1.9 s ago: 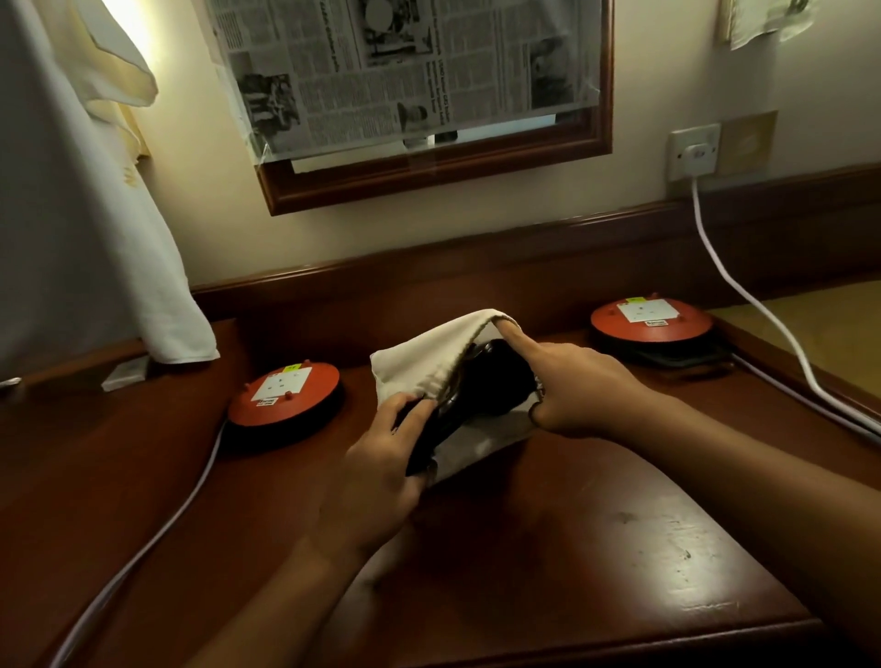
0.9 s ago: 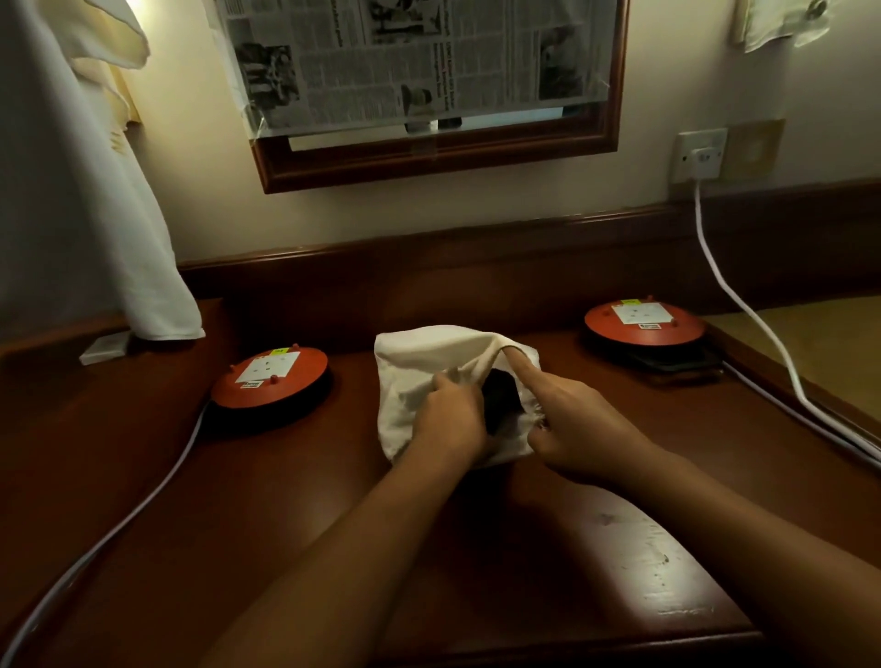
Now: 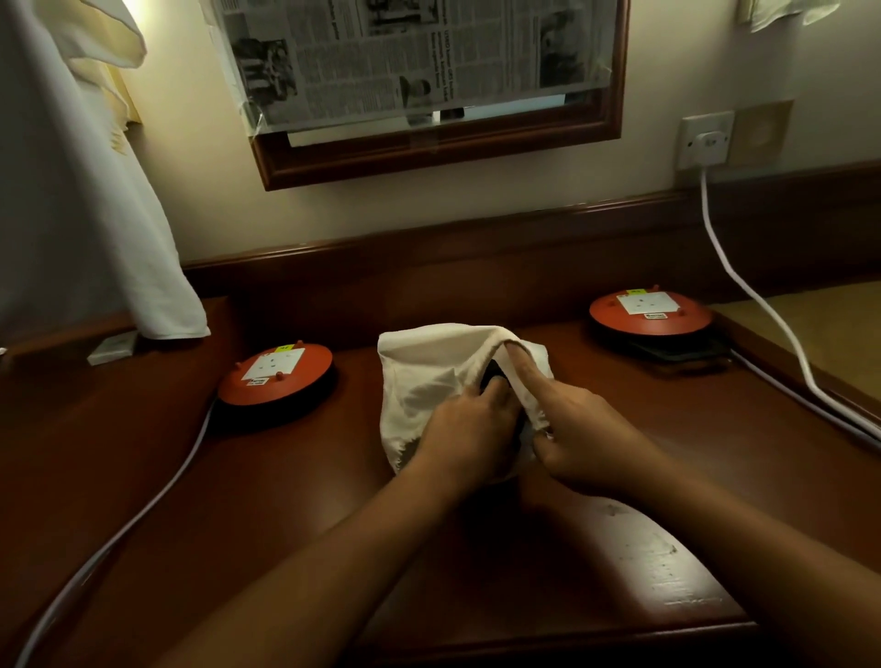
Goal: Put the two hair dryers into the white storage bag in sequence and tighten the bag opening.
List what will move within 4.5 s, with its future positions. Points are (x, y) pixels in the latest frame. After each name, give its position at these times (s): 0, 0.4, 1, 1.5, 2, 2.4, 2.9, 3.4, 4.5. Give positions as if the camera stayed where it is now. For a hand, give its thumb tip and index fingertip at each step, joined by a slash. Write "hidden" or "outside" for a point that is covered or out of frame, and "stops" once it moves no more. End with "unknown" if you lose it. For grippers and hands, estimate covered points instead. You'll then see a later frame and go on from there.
black hair dryer: (497, 386) (490, 385) (478, 377) (515, 408) (518, 406) (501, 407) (495, 403) (524, 411) hidden
white drawstring storage bag: (446, 377) (476, 382) (461, 374) (476, 375) (460, 372) (466, 364) (469, 364) (479, 372) (486, 392)
left hand: (513, 438)/(512, 391) (503, 401)/(476, 389) (523, 363)/(499, 358) (541, 439)/(490, 403) (523, 437)/(509, 418) (501, 419)/(487, 388) (511, 400)/(500, 387) (535, 380)/(521, 361) (349, 460)/(356, 470)
right hand: (530, 425)/(516, 330) (570, 453)/(521, 381) (556, 440)/(531, 371) (562, 454)/(552, 419) (552, 413)/(542, 379) (542, 385)/(537, 372) (519, 393)/(503, 379) (552, 391)/(544, 371) (598, 457)/(609, 461)

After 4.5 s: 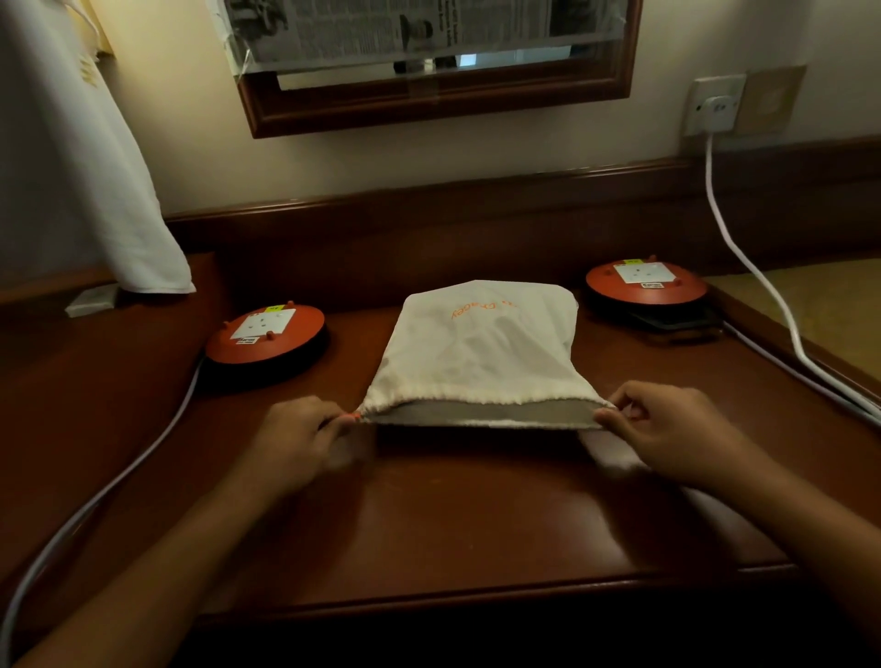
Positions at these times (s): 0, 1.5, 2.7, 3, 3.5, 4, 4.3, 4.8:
white drawstring storage bag: (485, 353) (472, 312) (476, 314) (476, 313) (476, 300) (477, 309) (476, 315) (478, 331)
left hand: (344, 418)/(351, 428) (439, 374)/(433, 335) (441, 361)/(437, 364) (451, 357)/(426, 360) (411, 340)/(373, 356) (352, 380)/(324, 402) (372, 325)/(374, 293) (440, 273)/(404, 282)
right hand: (594, 417)/(605, 421) (484, 359)/(485, 336) (491, 349)/(502, 352) (494, 336)/(523, 345) (506, 322)/(536, 329) (512, 333)/(535, 343) (517, 277)/(526, 275) (504, 271)/(513, 268)

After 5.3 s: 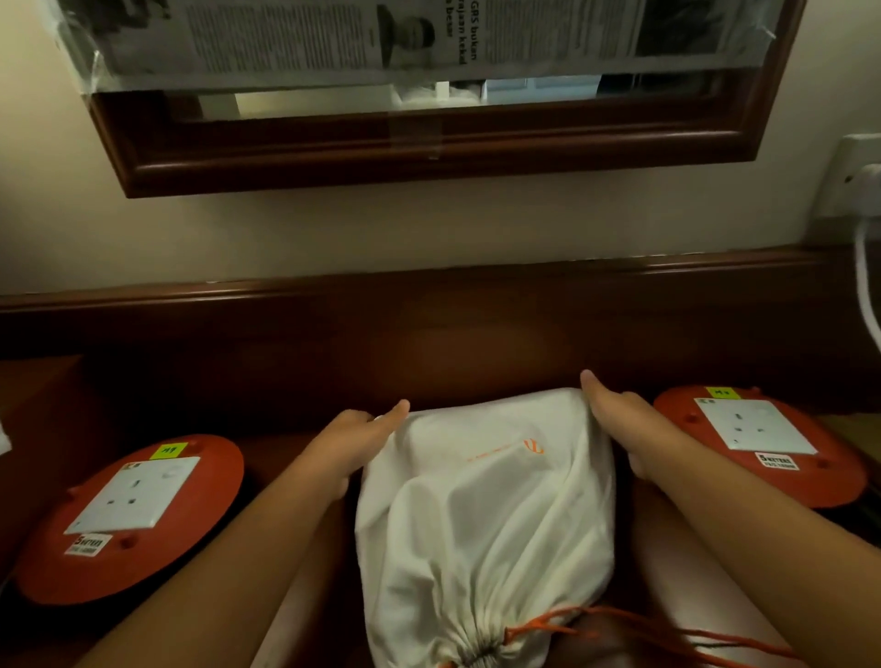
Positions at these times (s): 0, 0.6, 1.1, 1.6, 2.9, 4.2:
white drawstring storage bag: (485, 521) (475, 507) (475, 501) (470, 512) (467, 505) (482, 541)
left hand: (408, 394)/(386, 433) (379, 411)/(377, 418) (356, 407)/(339, 395) (381, 385)/(357, 388) (370, 412)/(364, 421) (383, 503)/(374, 481)
right hand: (586, 369)/(608, 401) (581, 380)/(577, 398) (587, 378)/(588, 390) (554, 391)/(552, 386) (593, 388)/(587, 397) (585, 482)/(582, 463)

